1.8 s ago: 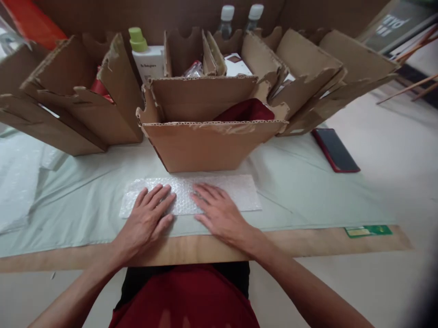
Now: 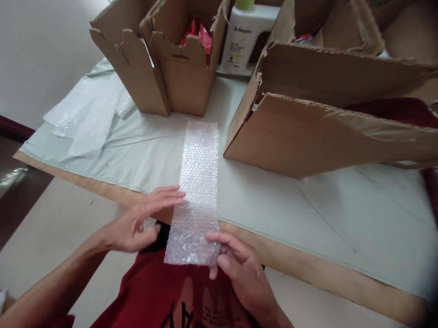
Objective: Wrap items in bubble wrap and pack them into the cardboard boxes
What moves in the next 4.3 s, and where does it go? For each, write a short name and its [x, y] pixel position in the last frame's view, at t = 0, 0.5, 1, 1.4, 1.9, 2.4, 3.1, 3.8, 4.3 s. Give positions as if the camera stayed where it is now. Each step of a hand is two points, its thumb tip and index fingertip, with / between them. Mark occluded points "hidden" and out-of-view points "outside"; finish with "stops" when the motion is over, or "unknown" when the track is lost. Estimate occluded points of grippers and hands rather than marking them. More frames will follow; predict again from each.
bubble wrap strip: [198, 187] [199, 169] [197, 170] [201, 170] [199, 172] [201, 177] [197, 192] [281, 161] [417, 111]
cardboard box with maroon and white packets: [328, 118] [328, 118] [328, 118] [328, 118] [328, 118] [328, 118] [328, 118] [328, 118] [333, 133]
left hand: [160, 218]/[187, 200] [178, 191]/[182, 170] [181, 209]/[187, 194] [185, 186]/[188, 175] [184, 180]/[187, 170] [188, 184]/[193, 168] [190, 192]/[186, 167] [270, 123]/[306, 98] [252, 142]/[277, 139]
right hand: [215, 252]/[204, 236] [226, 223]/[221, 205] [207, 207]/[193, 204] [206, 205]/[201, 198] [208, 195]/[207, 183] [212, 195]/[210, 183] [212, 202]/[207, 192] unknown

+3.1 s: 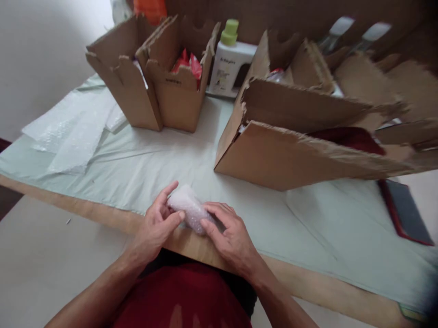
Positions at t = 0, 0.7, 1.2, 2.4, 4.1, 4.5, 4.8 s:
bubble wrap strip: [190, 209] [266, 179] [365, 142] [312, 150] hidden [238, 145] [227, 138]
cardboard box with maroon and white packets: [308, 141] [308, 141] [305, 155] [310, 145] [253, 149] [255, 132] [249, 122]
left hand: [182, 209]/[178, 183] [255, 146]/[282, 128] [241, 161]/[262, 160] [236, 169]/[227, 114] [208, 164]/[191, 136] [226, 189]/[212, 142] [224, 186]/[210, 140]

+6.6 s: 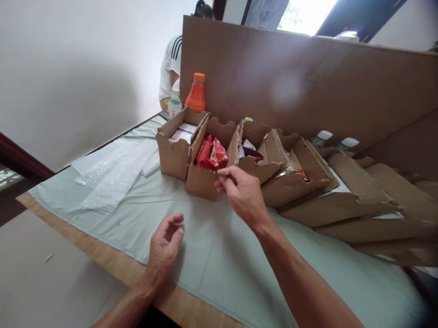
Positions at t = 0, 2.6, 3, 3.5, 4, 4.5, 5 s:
bubble wrap strip: [120, 178] [142, 209] [197, 265] [204, 295] [209, 251] [203, 239] [204, 241]
cardboard box with red snack packets: [212, 159] [298, 214] stops
left hand: [183, 226]/[182, 217] [144, 234]/[132, 241] [202, 308]/[200, 321] [201, 232]/[196, 218] [193, 314]/[201, 268] [187, 275]/[188, 246] [187, 296]/[193, 265]
right hand: [221, 175]/[213, 177] [259, 307]/[274, 278] [248, 310]/[228, 306] outside [222, 318]/[205, 310] [218, 280]/[215, 263] [211, 300]/[200, 293]

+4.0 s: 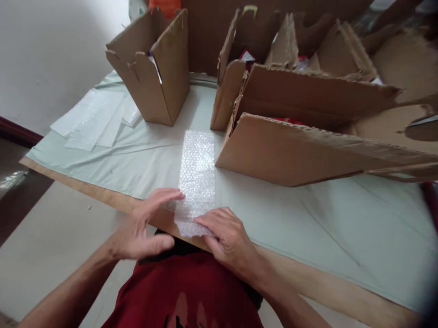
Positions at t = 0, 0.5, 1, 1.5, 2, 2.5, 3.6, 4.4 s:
bubble wrap strip: [196, 182] [192, 175] [191, 175] [192, 174] [191, 177] [192, 187] [203, 195] outside
cardboard box with red snack packets: [318, 132] [318, 132] [318, 132] [318, 132] [318, 132] [318, 132] [318, 132] [305, 136]
left hand: [178, 224]/[184, 193] [180, 203]/[177, 181] [179, 216]/[180, 193] [175, 202]/[180, 190] [179, 196]/[185, 189] [182, 202]/[188, 192] [200, 209]/[207, 198] [272, 143]/[298, 126]
right hand: [208, 228]/[192, 223] [207, 204]/[204, 191] [200, 217]/[191, 213] [201, 216]/[195, 208] [204, 204]/[199, 195] [206, 204]/[202, 196] [211, 208]/[209, 202] outside

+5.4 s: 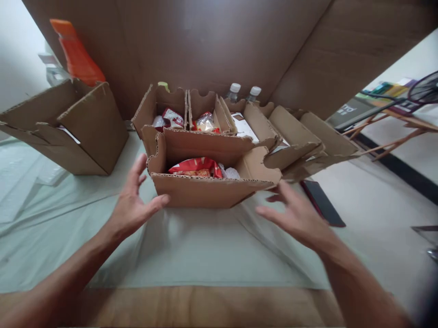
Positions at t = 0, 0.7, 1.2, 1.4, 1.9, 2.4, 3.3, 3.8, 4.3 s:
bubble wrap strip: [232, 174] [260, 171] [212, 197] [197, 205] [154, 228] [158, 213] hidden hidden hidden
cardboard box with red snack packets: [209, 173] [240, 170] [246, 91] [300, 189] [107, 222] [123, 201] [111, 117] stops
left hand: [169, 193]/[149, 155] [178, 213]/[168, 179] unknown
right hand: [257, 199]/[259, 178] [267, 218]/[264, 217] unknown

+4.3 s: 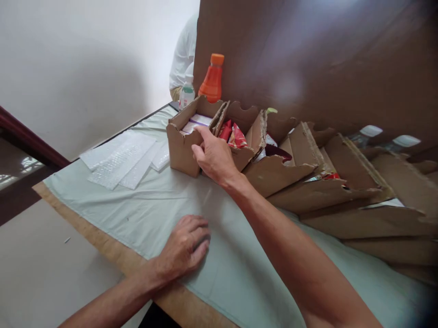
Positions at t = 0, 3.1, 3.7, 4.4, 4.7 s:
bubble wrap strip: [120, 162] outside [263, 286] [257, 280] [248, 272]
cardboard box with white and purple packs: [194, 135] [314, 233] stops
right hand: [195, 146]/[191, 130] outside outside outside/[329, 326] [302, 291]/[298, 277]

